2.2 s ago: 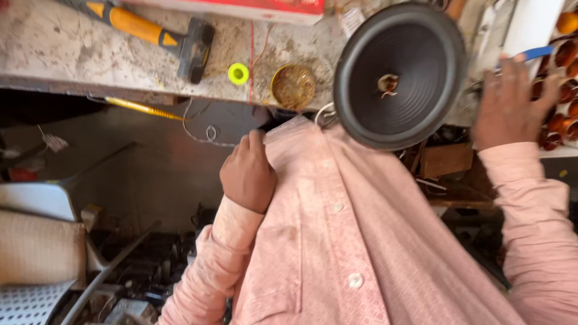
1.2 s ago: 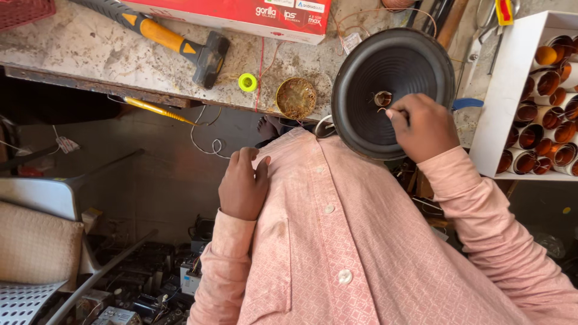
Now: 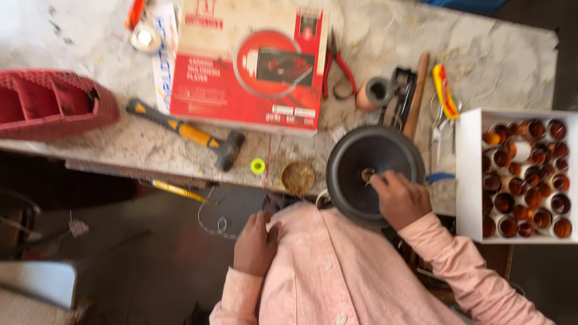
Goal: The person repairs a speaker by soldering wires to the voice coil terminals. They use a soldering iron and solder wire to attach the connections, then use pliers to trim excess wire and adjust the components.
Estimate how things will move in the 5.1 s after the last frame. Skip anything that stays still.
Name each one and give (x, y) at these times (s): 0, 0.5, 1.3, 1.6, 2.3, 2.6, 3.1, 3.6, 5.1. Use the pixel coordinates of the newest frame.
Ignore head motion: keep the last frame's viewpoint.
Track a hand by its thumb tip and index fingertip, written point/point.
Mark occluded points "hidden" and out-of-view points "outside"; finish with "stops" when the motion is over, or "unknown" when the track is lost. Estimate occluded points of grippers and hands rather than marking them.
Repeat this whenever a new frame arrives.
left hand: (279, 224)/(269, 218) (284, 214)/(274, 204) (291, 212)/(278, 202) (301, 204)/(285, 198) (300, 212)/(284, 200) (295, 213)/(283, 200) (291, 215)/(280, 205) (289, 215)/(278, 205) (287, 226)/(273, 216)
right hand: (385, 184)/(377, 178) (369, 180)/(370, 176) (368, 176)/(373, 175) (362, 169)/(368, 170) (374, 182)/(369, 157) (378, 182)/(361, 162) (373, 178)/(362, 168) (374, 177)/(364, 167) (367, 174)/(365, 165)

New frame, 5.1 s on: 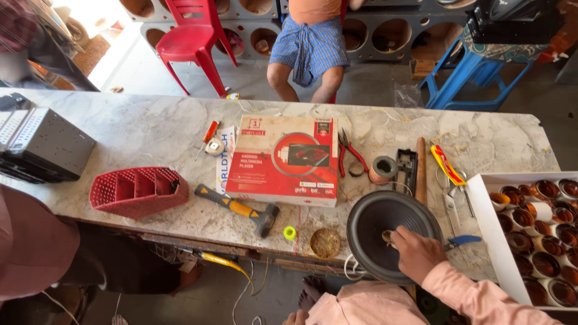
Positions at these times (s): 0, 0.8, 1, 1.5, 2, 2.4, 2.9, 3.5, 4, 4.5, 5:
left hand: (324, 310)/(309, 299) (364, 296)/(361, 288) (369, 268)/(368, 253) (389, 269)/(383, 260) (381, 250)/(386, 243) (379, 251)/(380, 241) (374, 250)/(374, 247) (379, 248)/(381, 246) (379, 251)/(378, 246) (374, 258)/(377, 241) (333, 249)/(304, 227)
right hand: (397, 246)/(394, 238) (400, 243)/(400, 235) (404, 242)/(405, 237) (407, 242)/(404, 238) (468, 245)/(472, 246) (466, 242)/(470, 244) (461, 249)/(464, 249) (465, 250)/(467, 253) (465, 250)/(467, 252) (467, 244)/(473, 246) (441, 229)/(439, 226)

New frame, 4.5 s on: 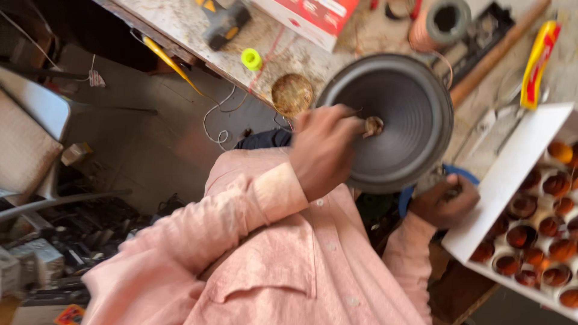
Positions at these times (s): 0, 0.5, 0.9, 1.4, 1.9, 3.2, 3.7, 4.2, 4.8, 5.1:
round yellow flux tin: (293, 95) (285, 89) (250, 124) (259, 129) (280, 94) (284, 88) stops
yellow soldering iron: (161, 54) (161, 54) (161, 54) (161, 54) (161, 54) (161, 54) (155, 52) (162, 66) (150, 77) (199, 95)
left hand: (343, 140)/(359, 124) (307, 108)/(282, 64) (291, 140)/(251, 103) (298, 144)/(269, 120) (306, 111)/(280, 73) (224, 112)/(213, 110) (182, 32)/(166, 50) (170, 63)/(178, 61) (188, 119)/(192, 104) (244, 158)/(243, 131)
right hand: (456, 173)/(460, 177) (445, 149)/(446, 143) (296, 137)/(291, 105) (295, 146)/(295, 112) (399, 144)/(408, 142) (409, 136)/(409, 132) (414, 140)/(413, 132) (411, 147)/(417, 140) (433, 155)/(410, 142) (430, 155)/(416, 139)

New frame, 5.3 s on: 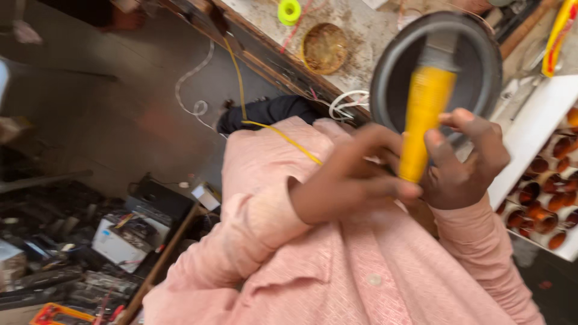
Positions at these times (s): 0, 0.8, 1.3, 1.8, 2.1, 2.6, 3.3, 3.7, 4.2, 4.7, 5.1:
yellow soldering iron: (429, 95) hidden outside outside outside (531, 171) (524, 177) (516, 169) (500, 169) (485, 164) (481, 161)
neon green solder spool: (289, 11) (395, 82) (406, 84) (426, 92) (393, 91) hidden hidden hidden hidden hidden hidden
left hand: (411, 194)/(410, 155) (366, 102)/(385, 91) (397, 96)/(402, 79) (424, 101)/(427, 89) (404, 91)/(397, 83) (392, 104)/(398, 99) (395, 106)/(404, 102) (396, 100)/(399, 94) (397, 109)/(392, 94) (394, 103)/(393, 96) (389, 103)/(388, 99)
right hand: (418, 128)/(433, 127) (404, 109)/(437, 94) (425, 101)/(460, 77) (446, 86)/(455, 80) (550, 99)/(550, 85) (573, 195)/(550, 188) (551, 196)/(535, 197) (544, 188)/(531, 188) (531, 186)/(515, 191) (529, 172)/(496, 184) (527, 167)/(496, 179)

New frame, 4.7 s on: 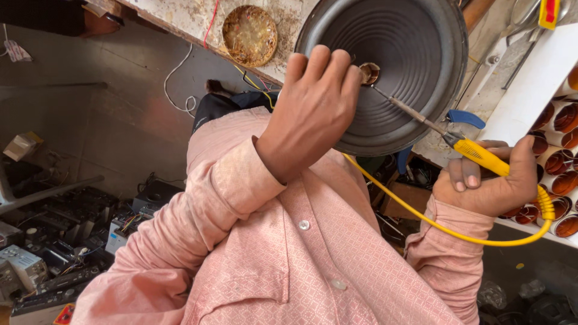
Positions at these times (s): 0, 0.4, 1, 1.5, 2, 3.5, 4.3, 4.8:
yellow soldering iron: (467, 148) (461, 145) (458, 142) (465, 139) (467, 136) stops
left hand: (348, 88)/(346, 80) (343, 89)/(341, 84) (343, 91)/(341, 83) (349, 86)/(345, 81) (351, 87)/(350, 75) stops
right hand: (534, 148)/(494, 164) (530, 142)/(493, 159) (529, 137)/(495, 153) (536, 137)/(502, 150) (538, 130)/(502, 143) (541, 125)/(505, 139) (541, 127)/(508, 141) (538, 130)/(506, 145)

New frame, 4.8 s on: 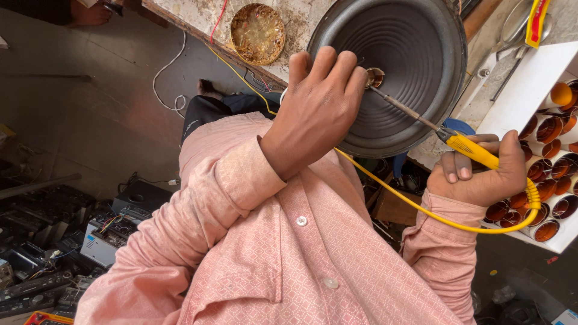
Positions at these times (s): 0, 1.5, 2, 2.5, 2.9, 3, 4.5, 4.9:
yellow soldering iron: (458, 144) (455, 145) (456, 144) (452, 150) stops
left hand: (352, 93)/(355, 76) (352, 88)/(355, 72) (353, 87)/(357, 70) (356, 83)/(357, 68) (350, 85)/(353, 68) (352, 87)/(354, 68) (346, 84)/(350, 69) (343, 82)/(348, 66)
right hand: (521, 140)/(491, 154) (519, 143)/(487, 156) (520, 141)/(490, 155) (499, 153)/(488, 164) (489, 162)/(485, 167) stops

